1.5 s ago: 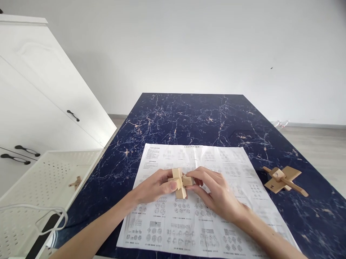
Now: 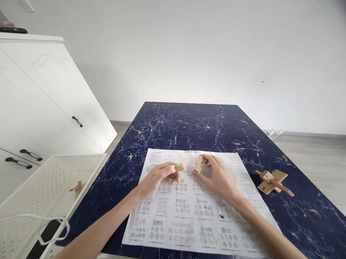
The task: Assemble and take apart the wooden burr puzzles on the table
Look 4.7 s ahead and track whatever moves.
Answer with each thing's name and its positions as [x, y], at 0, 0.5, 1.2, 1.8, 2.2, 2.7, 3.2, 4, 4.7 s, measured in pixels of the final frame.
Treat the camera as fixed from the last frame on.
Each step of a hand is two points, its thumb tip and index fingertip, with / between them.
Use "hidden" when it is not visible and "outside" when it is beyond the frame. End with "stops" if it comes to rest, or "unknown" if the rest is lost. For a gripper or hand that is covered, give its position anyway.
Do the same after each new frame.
light wooden notched bar marked 1: [175, 177] [177, 176] [179, 179] [174, 173] [172, 173] [168, 177] [170, 174] [173, 170] [144, 157]
light wooden C-notched bar: [178, 168] [179, 172] [191, 163] [196, 168] [180, 167] [175, 170] [178, 173] [176, 168] [147, 157]
light wooden notched bar marked 3: [199, 165] [193, 172] [196, 168] [206, 175] [186, 173] [181, 174] [183, 174] [180, 166] [151, 155]
left hand: [175, 166]/[183, 173] [184, 186]/[183, 174] [187, 196]/[183, 172] [181, 185]/[178, 164] [184, 190]/[177, 159] [187, 190]/[179, 158] [192, 189]/[182, 159] [187, 176]/[180, 161] [158, 161]/[150, 151]
right hand: [194, 170]/[200, 157] [190, 180]/[187, 165] [200, 167]/[196, 166] [205, 166]/[208, 173] [188, 165]/[184, 166] [203, 179]/[197, 175] [204, 178]/[200, 181] stops

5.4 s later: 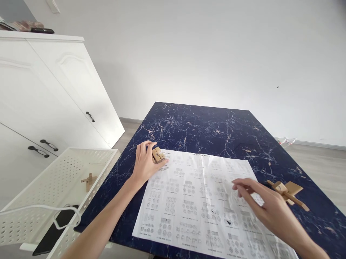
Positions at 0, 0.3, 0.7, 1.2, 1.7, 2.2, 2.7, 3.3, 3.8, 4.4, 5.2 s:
flat brown slotted piece marked 2: [289, 192] [289, 192] [286, 191] [290, 191] [254, 177] [213, 172] [214, 174] [209, 169] [208, 169] [208, 169] [208, 172]
flat brown notched piece marked 1: [281, 188] [281, 188] [281, 185] [269, 177] [256, 167] [216, 164] [217, 166] [210, 163] [211, 166] [213, 166] [211, 170]
flat brown notched piece marked 3: [290, 196] [290, 196] [292, 195] [304, 192] [269, 172] [216, 163] [216, 162] [208, 159] [209, 161] [208, 161] [212, 165]
left hand: [167, 159]/[158, 144] [170, 160]/[168, 148] [171, 161]/[172, 155] [173, 161]/[175, 158] [209, 182]/[208, 165] [218, 184]/[213, 160] [219, 193]/[213, 158] [213, 186]/[202, 154] [214, 186]/[205, 155] [214, 187]/[206, 157] [213, 192]/[211, 160]
right hand: [233, 189]/[228, 185] [287, 187]/[284, 179] [283, 191]/[284, 180] [285, 189]/[284, 183] [252, 171]/[245, 166] [215, 168]/[208, 163] [213, 171]/[210, 155] [213, 171]/[209, 168] [212, 172]/[212, 175] [212, 173]/[211, 177] [218, 169]/[217, 179]

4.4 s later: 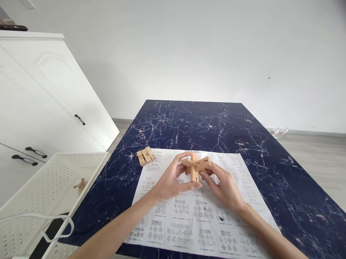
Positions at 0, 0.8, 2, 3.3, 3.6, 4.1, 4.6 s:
flat brown slotted piece marked 2: [195, 170] [195, 174] [197, 178] [196, 180] [196, 181] [196, 178] [198, 175]
flat brown notched piece marked 1: [202, 165] [201, 169] [208, 173] stops
flat brown notched piece marked 3: [189, 163] [194, 169] [198, 174] [198, 177] stops
left hand: [203, 188]/[195, 156] [203, 193]/[199, 159] [202, 188]/[205, 163] [203, 191]/[203, 163] [202, 191]/[204, 165] [201, 188]/[206, 172] [202, 188]/[206, 176]
right hand: [202, 172]/[201, 176] [207, 168]/[207, 178] [197, 180]/[201, 158] [198, 183]/[199, 160] [197, 182]/[196, 164] stops

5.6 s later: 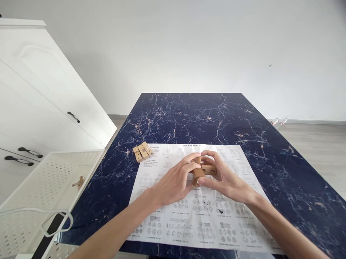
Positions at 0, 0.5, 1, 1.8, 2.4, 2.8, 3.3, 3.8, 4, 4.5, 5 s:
flat brown slotted piece marked 2: [197, 170] [196, 168] [195, 170] [194, 173] [193, 174] [193, 170] [193, 180] [190, 178] [190, 178] [183, 193] [174, 230]
flat brown notched piece marked 1: [208, 170] [206, 168] [203, 167] [202, 172] [200, 171] [200, 170] [201, 174] [194, 176] [195, 177] [189, 190] [185, 228]
flat brown notched piece marked 3: [199, 173] [197, 172] [196, 171] [195, 179] [193, 178] [193, 178] [185, 161] [128, 171] [131, 171] [132, 174] [132, 174]
left hand: [203, 185]/[204, 168] [202, 184]/[201, 165] [202, 187]/[200, 160] [205, 199]/[200, 152] [203, 194]/[200, 158] [201, 196]/[195, 151] [193, 170]/[185, 142] [138, 176]/[122, 159] [141, 177]/[125, 160] [163, 205]/[151, 166] [185, 253]/[178, 200]
right hand: [199, 179]/[199, 156] [197, 177]/[195, 158] [203, 166]/[202, 170] [202, 170]/[201, 175] [202, 171]/[200, 174] [202, 172]/[199, 173] [200, 174]/[199, 178] [198, 176]/[197, 179] [198, 176]/[197, 179] [192, 187]/[193, 194] [189, 223]/[191, 228]

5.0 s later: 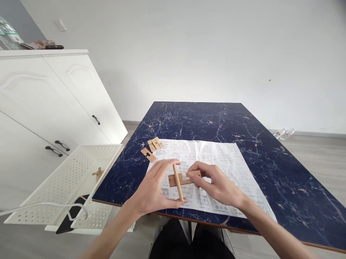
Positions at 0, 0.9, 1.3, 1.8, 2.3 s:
flat brown slotted piece marked 2: [178, 182] [142, 161] stops
flat brown notched piece marked 1: [185, 178] [174, 172] [167, 169] [158, 166] [147, 170]
left hand: [185, 200]/[181, 163] [151, 166]/[140, 155] [154, 165]/[143, 155] [145, 163]/[139, 151] [153, 179]/[145, 159]
right hand: [188, 173]/[189, 181] [179, 167]/[182, 176] [172, 165]/[175, 174] [165, 165]/[166, 170] [151, 172]/[153, 172]

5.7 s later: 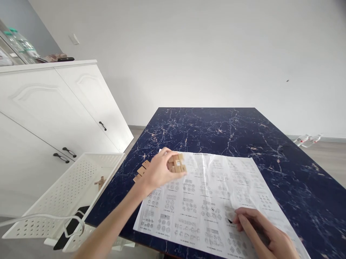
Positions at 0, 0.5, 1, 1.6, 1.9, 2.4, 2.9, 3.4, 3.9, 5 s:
light wooden notched bar marked 1: [173, 165] [195, 197] [195, 195] [195, 196] [195, 196] [195, 199] [195, 197] [196, 201] [196, 199] [184, 181]
light wooden C-notched bar: [177, 163] [201, 195] stops
light wooden notched bar marked 3: [182, 163] [207, 194] stops
left hand: [188, 173]/[181, 157] [217, 213]/[204, 185] [202, 212]/[193, 180] [201, 211]/[194, 181] [207, 214]/[197, 180] [209, 212]/[203, 181] [204, 215]/[196, 180] [202, 218]/[195, 182] [200, 215]/[195, 184] [182, 188]/[184, 182]

